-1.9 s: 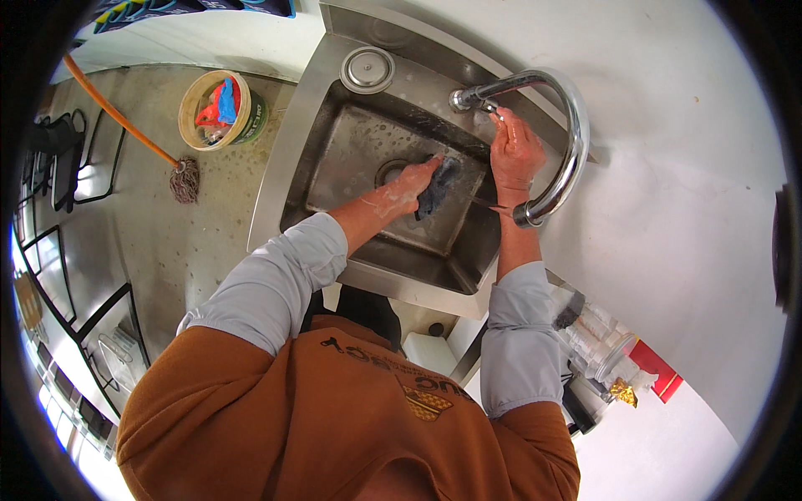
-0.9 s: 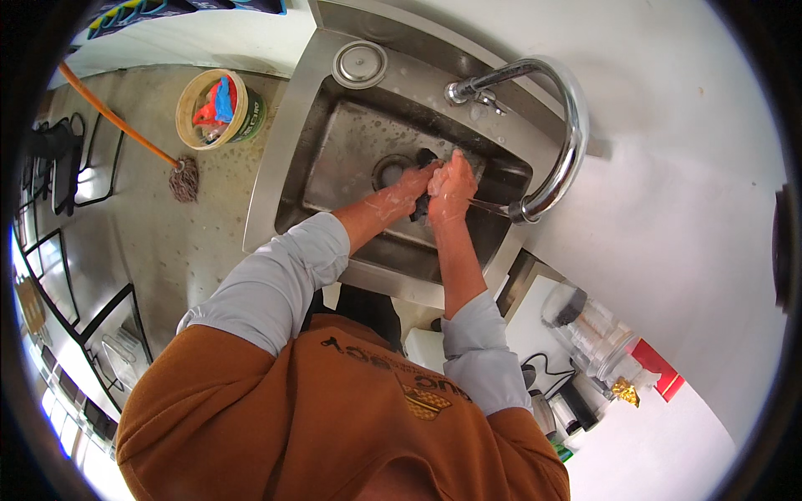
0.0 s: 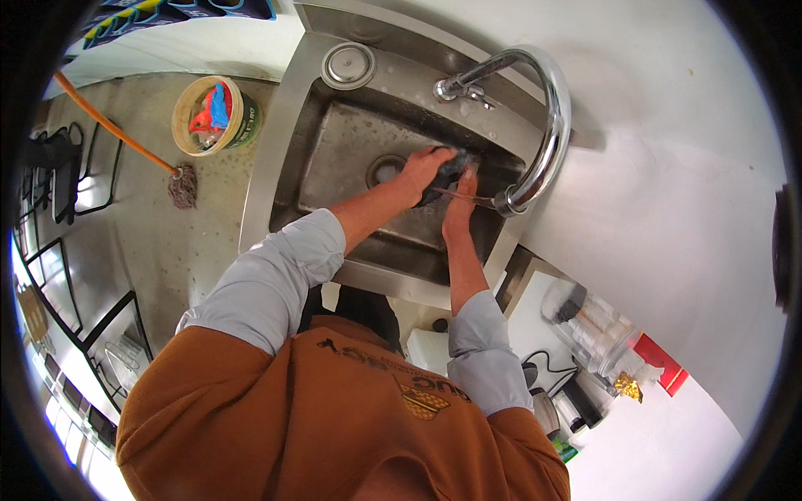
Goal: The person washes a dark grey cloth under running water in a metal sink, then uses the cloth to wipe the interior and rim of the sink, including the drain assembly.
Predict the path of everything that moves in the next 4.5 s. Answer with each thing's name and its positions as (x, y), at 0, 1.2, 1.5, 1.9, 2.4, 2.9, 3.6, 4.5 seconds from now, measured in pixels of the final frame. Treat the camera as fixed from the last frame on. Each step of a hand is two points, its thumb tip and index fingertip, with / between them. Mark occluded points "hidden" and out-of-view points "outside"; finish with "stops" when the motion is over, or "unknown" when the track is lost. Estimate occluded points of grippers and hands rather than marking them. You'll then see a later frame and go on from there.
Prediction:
dark grey cloth: (447, 174) (450, 162) (427, 155) (411, 180) (419, 213) (407, 217) (444, 172) (435, 201)
left hand: (451, 150)/(451, 155) (431, 139)/(433, 141) (424, 144)/(437, 150) (410, 159)/(419, 170) (431, 159)/(433, 175) (437, 206)/(429, 195) (461, 178)/(451, 173) (478, 164)/(460, 188)
right hand: (467, 168)/(459, 159) (469, 157)/(490, 140) (411, 164)/(423, 159) (398, 178)/(406, 180) (426, 166)/(428, 163) (403, 213)/(389, 214) (405, 193)/(411, 184) (416, 213)/(416, 217)

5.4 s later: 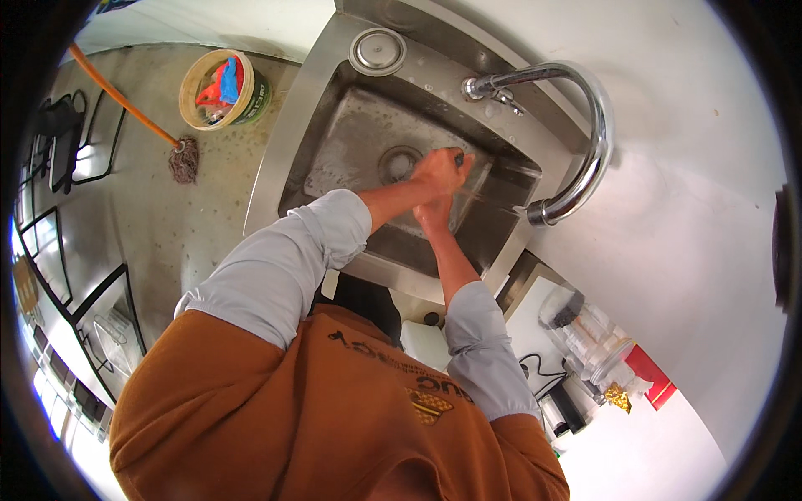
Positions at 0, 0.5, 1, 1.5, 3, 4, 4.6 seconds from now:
dark grey cloth: (459, 160) (433, 169) (420, 197) (424, 200) (434, 182) (417, 213) (423, 210)
left hand: (471, 158)/(457, 159) (427, 125)/(432, 136) (422, 147)/(438, 162) (426, 152)/(436, 165) (420, 141)/(422, 150) (431, 164)/(439, 181) (438, 166)/(439, 182)
right hand: (416, 180)/(427, 167) (439, 166)/(442, 161) (433, 158)/(440, 161) (441, 155)/(438, 160) (477, 158)/(459, 157) (438, 164)/(439, 170) (447, 164)/(446, 172)

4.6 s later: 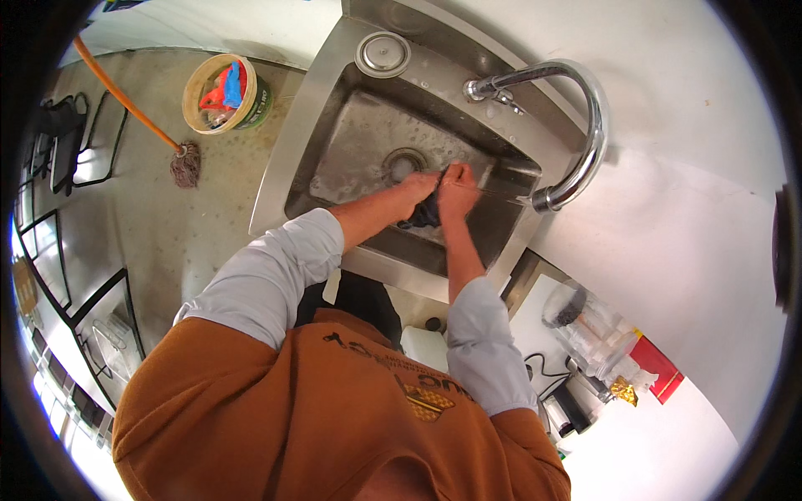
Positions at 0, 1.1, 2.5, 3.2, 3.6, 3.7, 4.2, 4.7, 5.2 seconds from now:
dark grey cloth: (426, 210) (453, 189) (413, 187) (439, 186) (440, 196) (444, 202) (470, 171) (487, 148) (427, 215)
left hand: (441, 167)/(441, 184) (420, 156)/(420, 148) (422, 153)/(432, 170) (458, 155)/(452, 165) (466, 212)/(463, 204) (474, 217)/(467, 209) (500, 192)/(473, 185) (514, 145)/(492, 153) (477, 227)/(477, 228)
right hand: (450, 164)/(448, 172) (479, 184)/(479, 173) (425, 168)/(427, 180) (462, 167)/(436, 160) (433, 204)/(411, 193) (428, 214)/(413, 202) (423, 190)/(427, 188) (440, 164)/(448, 155) (419, 222)/(409, 217)

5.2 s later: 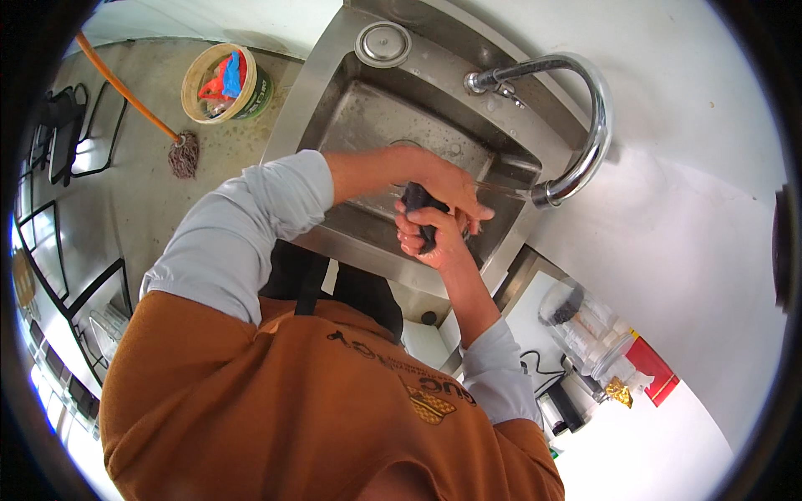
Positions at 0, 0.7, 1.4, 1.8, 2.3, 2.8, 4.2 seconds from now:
dark grey cloth: (424, 208) (461, 204) (515, 161) (499, 158) (485, 149) (471, 185) (424, 60)
left hand: (474, 221)/(475, 221) (526, 161)/(503, 151) (534, 168)/(531, 154) (513, 160)/(515, 151) (500, 148)/(501, 140) (466, 155)/(457, 132) (364, 51)/(380, 23)
right hand: (416, 214)/(405, 209) (446, 181)/(450, 184) (457, 172)/(476, 158) (448, 166)/(488, 151) (440, 165)/(466, 153) (456, 187)/(492, 163) (420, 85)/(430, 52)

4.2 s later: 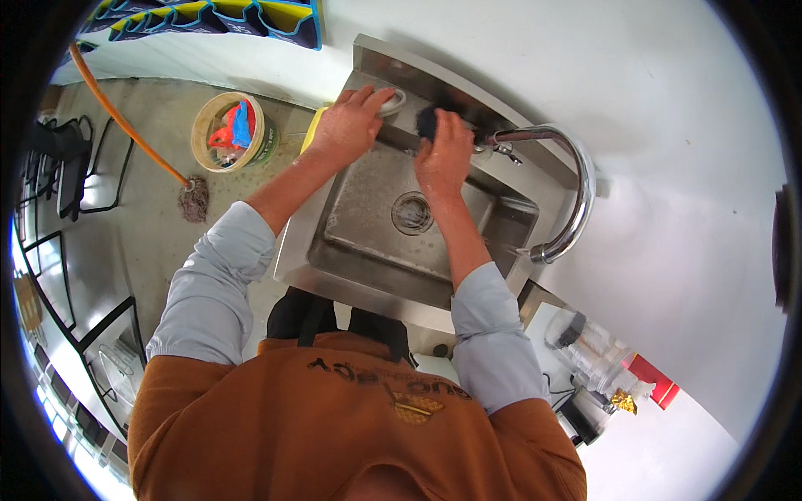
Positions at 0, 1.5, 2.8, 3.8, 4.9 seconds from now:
dark grey cloth: (430, 123) (302, 281) (497, 228) (335, 256) (474, 305)
round metal drain cover: (387, 101) (353, 107) (378, 104) stops
left hand: (376, 116)/(389, 89) (346, 102)/(348, 92) (357, 149)/(360, 104) (339, 165)/(349, 132) (343, 159)/(353, 129)
right hand: (427, 146)/(435, 115) (326, 295)/(306, 299) (484, 250)/(482, 236) (344, 257)/(334, 249) (452, 317)/(452, 307)

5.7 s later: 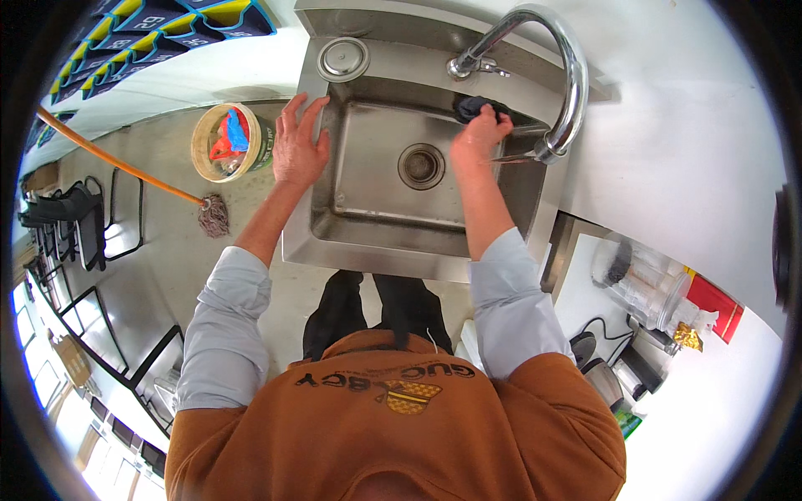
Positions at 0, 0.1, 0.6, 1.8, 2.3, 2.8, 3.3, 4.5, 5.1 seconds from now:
dark grey cloth: (476, 109) (449, 105) (339, 115) (359, 220) (377, 221) (427, 224) (484, 183) (486, 149) (476, 135)
right hand: (482, 105)/(495, 111) (456, 102)/(467, 107) (340, 114)/(346, 112) (361, 216)/(353, 209) (389, 221)/(376, 215) (434, 228)/(428, 220) (495, 177)/(496, 172) (479, 158)/(483, 134) (499, 118)/(505, 117)

